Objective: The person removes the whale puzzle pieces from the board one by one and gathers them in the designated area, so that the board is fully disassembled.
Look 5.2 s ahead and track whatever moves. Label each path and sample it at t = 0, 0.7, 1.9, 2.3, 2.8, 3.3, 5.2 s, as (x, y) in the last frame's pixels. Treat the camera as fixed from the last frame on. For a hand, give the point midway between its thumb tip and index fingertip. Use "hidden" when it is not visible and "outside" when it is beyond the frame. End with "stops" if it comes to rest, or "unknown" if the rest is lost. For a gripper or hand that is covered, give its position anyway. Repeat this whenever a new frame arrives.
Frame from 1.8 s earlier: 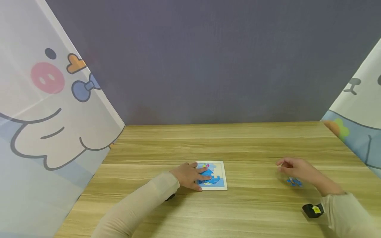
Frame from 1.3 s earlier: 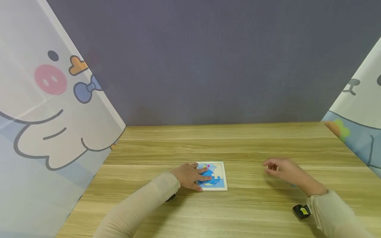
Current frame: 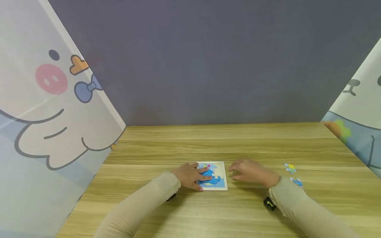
light blue corner puzzle piece: (220, 183) (220, 183) (219, 184) (219, 183) (220, 183) (221, 181) (282, 187)
right hand: (232, 179) (223, 181) (221, 185) (221, 185) (221, 185) (220, 186) (282, 183)

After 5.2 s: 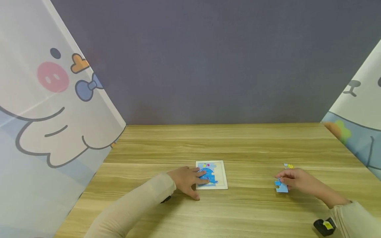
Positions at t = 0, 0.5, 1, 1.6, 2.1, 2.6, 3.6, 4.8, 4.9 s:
light blue corner puzzle piece: (282, 187) (297, 193) (301, 196) (302, 200) stops
right hand: (282, 183) (299, 189) (305, 194) (305, 199) unknown

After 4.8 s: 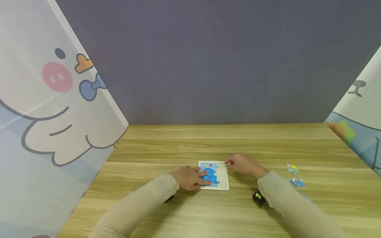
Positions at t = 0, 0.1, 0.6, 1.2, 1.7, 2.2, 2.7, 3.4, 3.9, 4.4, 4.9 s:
puzzle piece with pink spot: (213, 166) (213, 166) (213, 166) (213, 166) (212, 166) (213, 165) (215, 165) (229, 166) (240, 164) (255, 165) (270, 161)
right hand: (227, 170) (225, 170) (220, 171) (218, 171) (218, 172) (219, 171) (221, 170) (232, 166) (244, 165) (260, 167) (277, 162)

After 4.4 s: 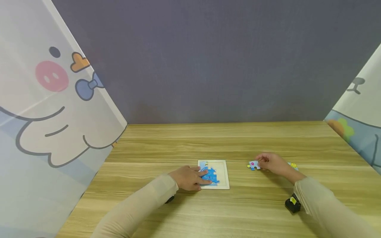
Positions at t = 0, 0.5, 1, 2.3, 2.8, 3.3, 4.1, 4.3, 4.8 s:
puzzle piece with pink spot: (254, 165) (270, 160) (277, 160) hidden (277, 165) stops
right hand: (260, 166) (277, 161) (284, 160) unknown

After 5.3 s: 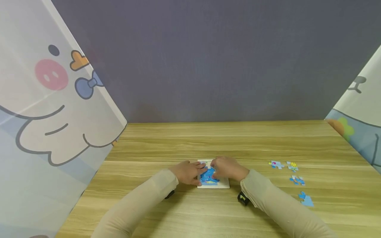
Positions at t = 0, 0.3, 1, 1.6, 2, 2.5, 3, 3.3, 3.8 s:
bright blue puzzle piece: (211, 173) (210, 171) (210, 171) (211, 172) (216, 170) (229, 170) (242, 170) (253, 170) (270, 173)
left hand: (205, 181) (207, 189) stops
right hand: (212, 176) (212, 176) (212, 173) (212, 170) (217, 168) (229, 167) (244, 167) (256, 166) (275, 169)

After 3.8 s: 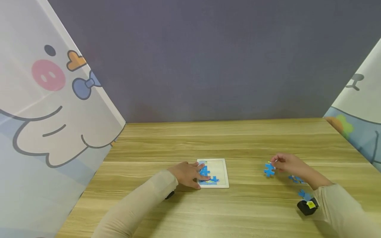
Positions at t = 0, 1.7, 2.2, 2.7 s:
bright blue puzzle piece: (270, 171) hidden hidden (281, 177)

